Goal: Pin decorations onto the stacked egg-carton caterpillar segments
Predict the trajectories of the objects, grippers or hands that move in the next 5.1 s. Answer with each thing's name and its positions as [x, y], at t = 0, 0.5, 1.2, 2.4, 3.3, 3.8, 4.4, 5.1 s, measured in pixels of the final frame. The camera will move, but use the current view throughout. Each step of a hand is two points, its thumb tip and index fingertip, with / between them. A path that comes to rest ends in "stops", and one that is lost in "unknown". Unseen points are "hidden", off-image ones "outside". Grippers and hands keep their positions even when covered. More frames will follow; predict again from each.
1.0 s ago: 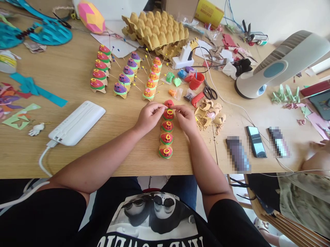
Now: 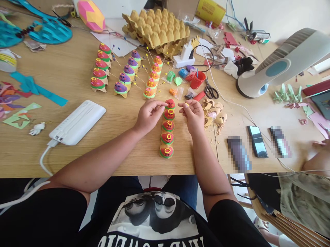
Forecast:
thin yellow clay strip: [181, 104] [175, 113] hidden [171, 114] [184, 106] [184, 107] [183, 108] [177, 111]
left hand: [164, 106]/[167, 106] [171, 114]/[172, 110] [173, 116]/[172, 114] [170, 114]/[171, 110] [161, 106]/[160, 112] [169, 112]/[166, 117] [170, 120]/[170, 120] [170, 119]/[169, 120]
right hand: [184, 101]/[186, 103] [177, 107]/[177, 116] [171, 114]/[170, 117] [170, 116]/[170, 115] [187, 101]/[185, 108] [185, 102]/[183, 109] [181, 106]/[182, 107] [177, 113]/[176, 111]

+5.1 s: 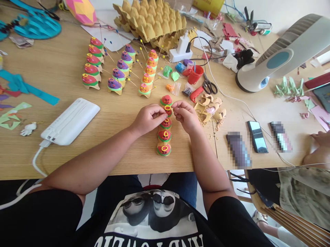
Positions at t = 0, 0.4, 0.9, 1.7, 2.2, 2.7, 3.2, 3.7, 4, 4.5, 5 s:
thin yellow clay strip: [174, 107] hidden hidden hidden hidden hidden hidden [177, 103] [179, 102] [172, 104] [168, 109]
left hand: [167, 115]/[166, 117] [165, 110]/[165, 117] [164, 110]/[164, 118] [164, 109]/[164, 117] [164, 110]/[163, 119] [164, 110]/[162, 120] [163, 110]/[162, 120] [156, 101]/[161, 104] [160, 104]/[163, 104] [163, 107]/[165, 103] [169, 113]/[168, 110]
right hand: [174, 109]/[173, 107] [165, 119]/[171, 114] [166, 118]/[170, 114] [165, 116]/[169, 112] [165, 115]/[170, 112] [166, 115]/[171, 112] [165, 116]/[170, 113] [177, 101]/[181, 101] [181, 97]/[180, 102] [176, 101]/[174, 105] [167, 110]/[166, 115]

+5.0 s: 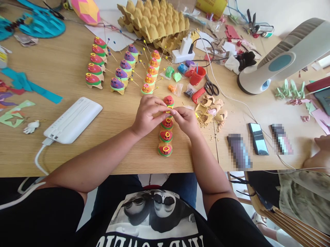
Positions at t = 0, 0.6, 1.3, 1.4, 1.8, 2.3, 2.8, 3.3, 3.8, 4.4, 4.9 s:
thin yellow clay strip: [170, 110] [171, 109] [179, 109] [177, 108] [170, 111] [170, 111] [169, 111] [170, 112] [169, 111] [175, 109] [173, 110]
left hand: [171, 113]/[170, 110] [171, 114]/[171, 109] [163, 107]/[164, 99] [164, 108]/[165, 101] [171, 114]/[172, 109] [171, 115]/[170, 113] [168, 111]/[168, 109] [171, 114]/[170, 111] [170, 113]/[170, 111] [166, 109]/[168, 105] [166, 110]/[168, 106]
right hand: [170, 110]/[168, 116] [173, 109]/[173, 116] [181, 103]/[177, 114] [180, 103]/[175, 116] [169, 111]/[167, 115] [169, 113]/[177, 123] [180, 104]/[177, 103] [170, 113]/[169, 115] [169, 113]/[167, 116] [175, 106]/[174, 117] [176, 105]/[177, 116]

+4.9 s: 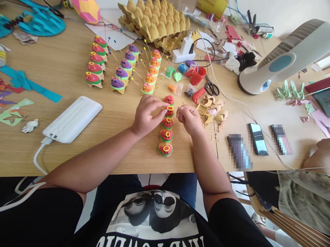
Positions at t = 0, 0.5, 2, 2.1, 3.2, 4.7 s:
thin yellow clay strip: [173, 110] [171, 111] [167, 109] [166, 107] [169, 112] [172, 111]
left hand: [166, 109]/[169, 106] [172, 114]/[172, 112] [167, 108]/[163, 114] [167, 107]/[165, 109] [171, 114]/[171, 111] [168, 109]/[166, 109]
right hand: [177, 104]/[177, 116] [171, 111]/[178, 123] [184, 101]/[174, 112] [184, 101]/[174, 112] [169, 114]/[168, 113] [176, 104]/[175, 114]

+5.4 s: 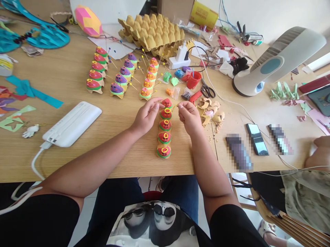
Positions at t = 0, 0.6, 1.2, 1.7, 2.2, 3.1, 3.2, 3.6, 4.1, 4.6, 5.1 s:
red and green egg-carton caterpillar with yellow rings: [165, 127] [165, 136] stops
thin yellow clay strip: [175, 106] [174, 107] [169, 110] [166, 113] [168, 108] stops
left hand: [160, 104]/[163, 100] [163, 107]/[166, 107] [167, 111]/[165, 109] [166, 109]/[165, 106] [166, 108]/[164, 104] [166, 106]/[165, 105] [166, 106]/[165, 104] [166, 106]/[166, 104] [164, 107]/[166, 104] [164, 105]/[166, 106] [164, 105]/[167, 106]
right hand: [178, 103]/[179, 108] [178, 103]/[179, 108] [171, 110]/[170, 111] [166, 112]/[168, 111] [170, 105]/[170, 107] [171, 106]/[169, 107] [171, 106]/[170, 107] [171, 106]/[169, 106] [174, 103]/[172, 103] [173, 104]/[170, 110] [171, 105]/[167, 108]

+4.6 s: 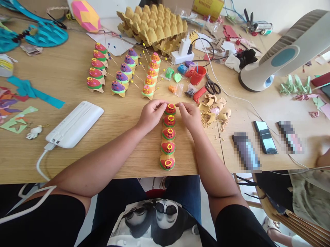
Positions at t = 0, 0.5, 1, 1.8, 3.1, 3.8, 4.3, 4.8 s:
right hand: [177, 101]/[174, 109] [175, 103]/[170, 106] [175, 107]/[172, 107] [176, 107]/[173, 106] [177, 110]/[171, 105] [176, 111]/[171, 107] [177, 110]/[171, 105] [179, 109]/[173, 104]

